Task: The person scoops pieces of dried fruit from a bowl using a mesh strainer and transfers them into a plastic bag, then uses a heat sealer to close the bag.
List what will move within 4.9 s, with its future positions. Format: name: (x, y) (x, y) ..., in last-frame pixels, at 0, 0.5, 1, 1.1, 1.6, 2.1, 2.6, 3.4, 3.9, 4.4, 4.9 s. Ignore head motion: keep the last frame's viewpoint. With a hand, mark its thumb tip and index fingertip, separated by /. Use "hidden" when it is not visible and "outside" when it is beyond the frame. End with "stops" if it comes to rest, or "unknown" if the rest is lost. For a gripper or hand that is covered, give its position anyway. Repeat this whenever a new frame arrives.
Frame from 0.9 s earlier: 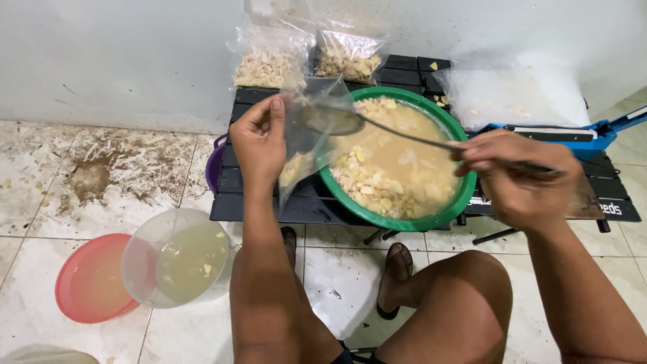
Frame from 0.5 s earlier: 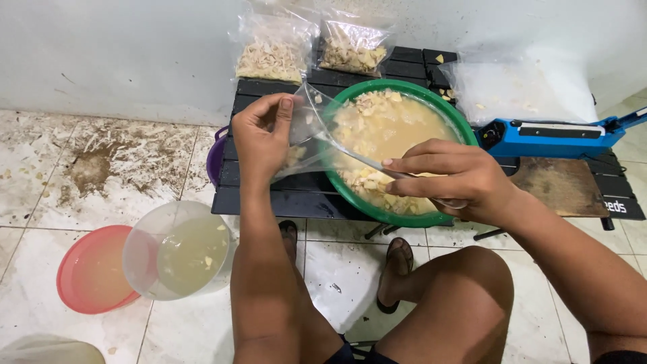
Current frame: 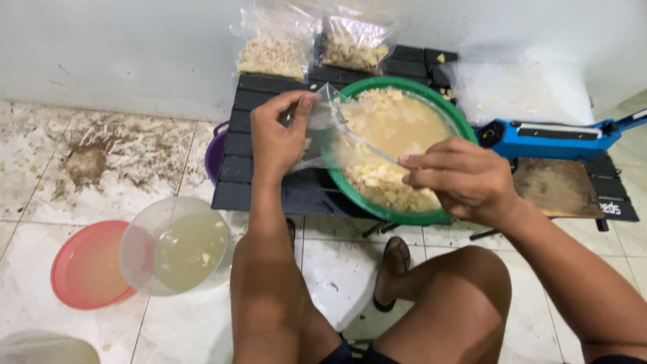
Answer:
metal mesh strainer: (374, 150) (372, 156) (376, 168) (378, 164) (399, 165) (399, 117) (444, 90) (537, 170) (497, 183) (487, 201) (476, 191)
clear plastic bag, partly filled: (318, 131) (314, 130) (318, 132) (319, 134) (326, 128) (317, 127) (313, 131) (317, 125) (332, 128) stops
left hand: (309, 95)/(319, 99) (306, 94)/(316, 98) (308, 94)/(320, 96) (311, 95)/(321, 96) (306, 91)/(314, 88) (280, 88)/(287, 81) (283, 88)/(292, 82) (287, 87)/(294, 82) (312, 94)/(317, 88) stops
right hand: (417, 173)/(406, 187) (415, 180)/(403, 194) (422, 187)/(406, 200) (425, 191)/(407, 203) (464, 202)/(439, 203) (449, 126)/(435, 130) (527, 62)/(517, 68) (609, 177)/(602, 175) (557, 184)/(548, 188) (548, 209)/(538, 210) (540, 197)/(532, 198)

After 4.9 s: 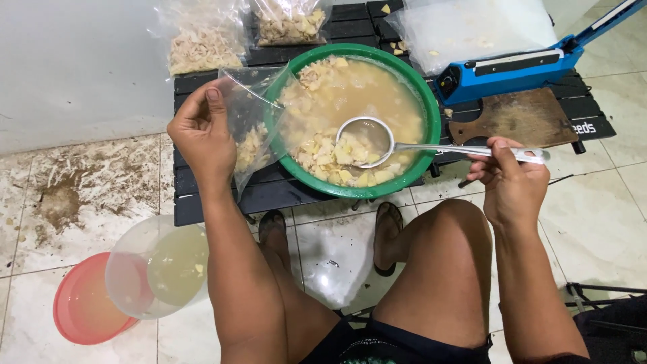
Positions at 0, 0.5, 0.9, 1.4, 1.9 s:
metal mesh strainer: (433, 148) (427, 146) (431, 145) (412, 150) (409, 153)
right hand: (496, 140)/(488, 143) (485, 143)/(476, 145) (486, 144)/(478, 147) (468, 151)/(461, 150) (470, 150)/(466, 150)

